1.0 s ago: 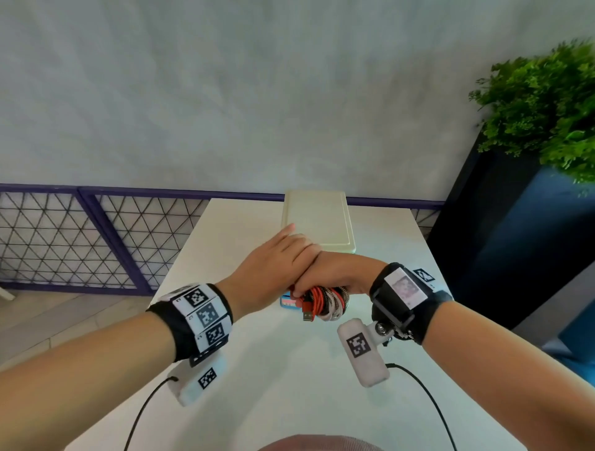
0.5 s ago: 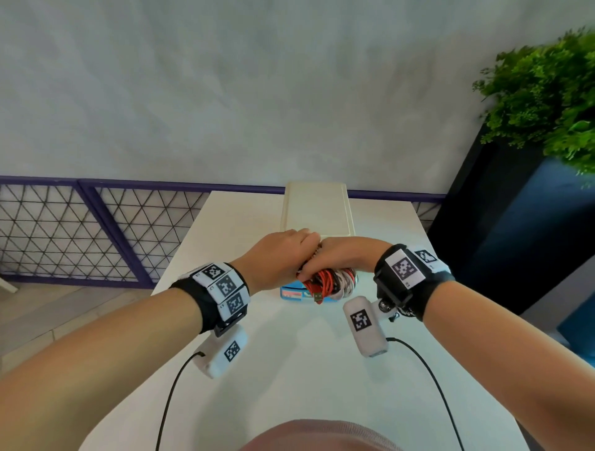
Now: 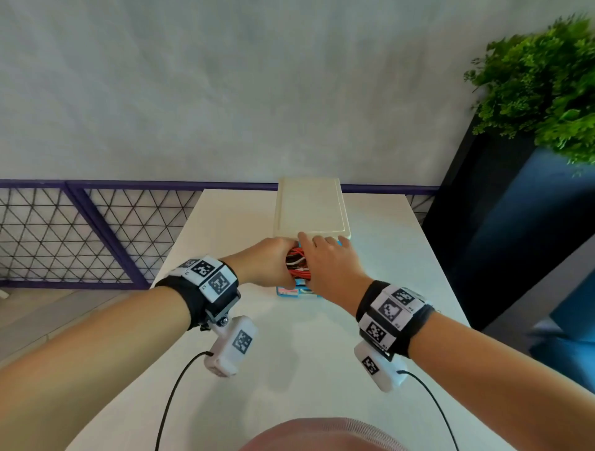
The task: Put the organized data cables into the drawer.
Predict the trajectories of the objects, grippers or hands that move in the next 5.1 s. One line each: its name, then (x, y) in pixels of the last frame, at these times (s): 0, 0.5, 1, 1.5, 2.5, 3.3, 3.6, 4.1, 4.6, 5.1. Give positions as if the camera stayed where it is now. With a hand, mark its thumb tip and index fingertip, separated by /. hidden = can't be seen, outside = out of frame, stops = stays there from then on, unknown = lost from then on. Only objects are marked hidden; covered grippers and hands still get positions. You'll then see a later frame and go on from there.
bundle of red, white and black data cables: (298, 262) (306, 267) (310, 267) (331, 250) (305, 248) (320, 253) (306, 257) (317, 249) stops
blue plastic drawer: hidden (301, 274) (301, 274) (312, 277) (293, 280) (301, 284) (313, 283) (304, 282) (302, 277) (313, 266)
left hand: (294, 284)/(302, 263) (299, 246)/(302, 234) (289, 244)/(298, 231) (287, 284)/(301, 226) (290, 285)/(302, 227) (297, 288)/(301, 223) (300, 288)/(301, 223) (301, 298)/(302, 224) (302, 284)/(304, 224) (299, 265)/(304, 229)
right hand: (308, 273)/(304, 236) (319, 275)/(314, 254) (321, 288)/(325, 275) (346, 272)/(352, 263) (298, 266)/(315, 262) (312, 277)/(299, 243) (313, 262)/(302, 248) (302, 273)/(292, 261) (301, 264)/(289, 259) (342, 249)/(340, 233)

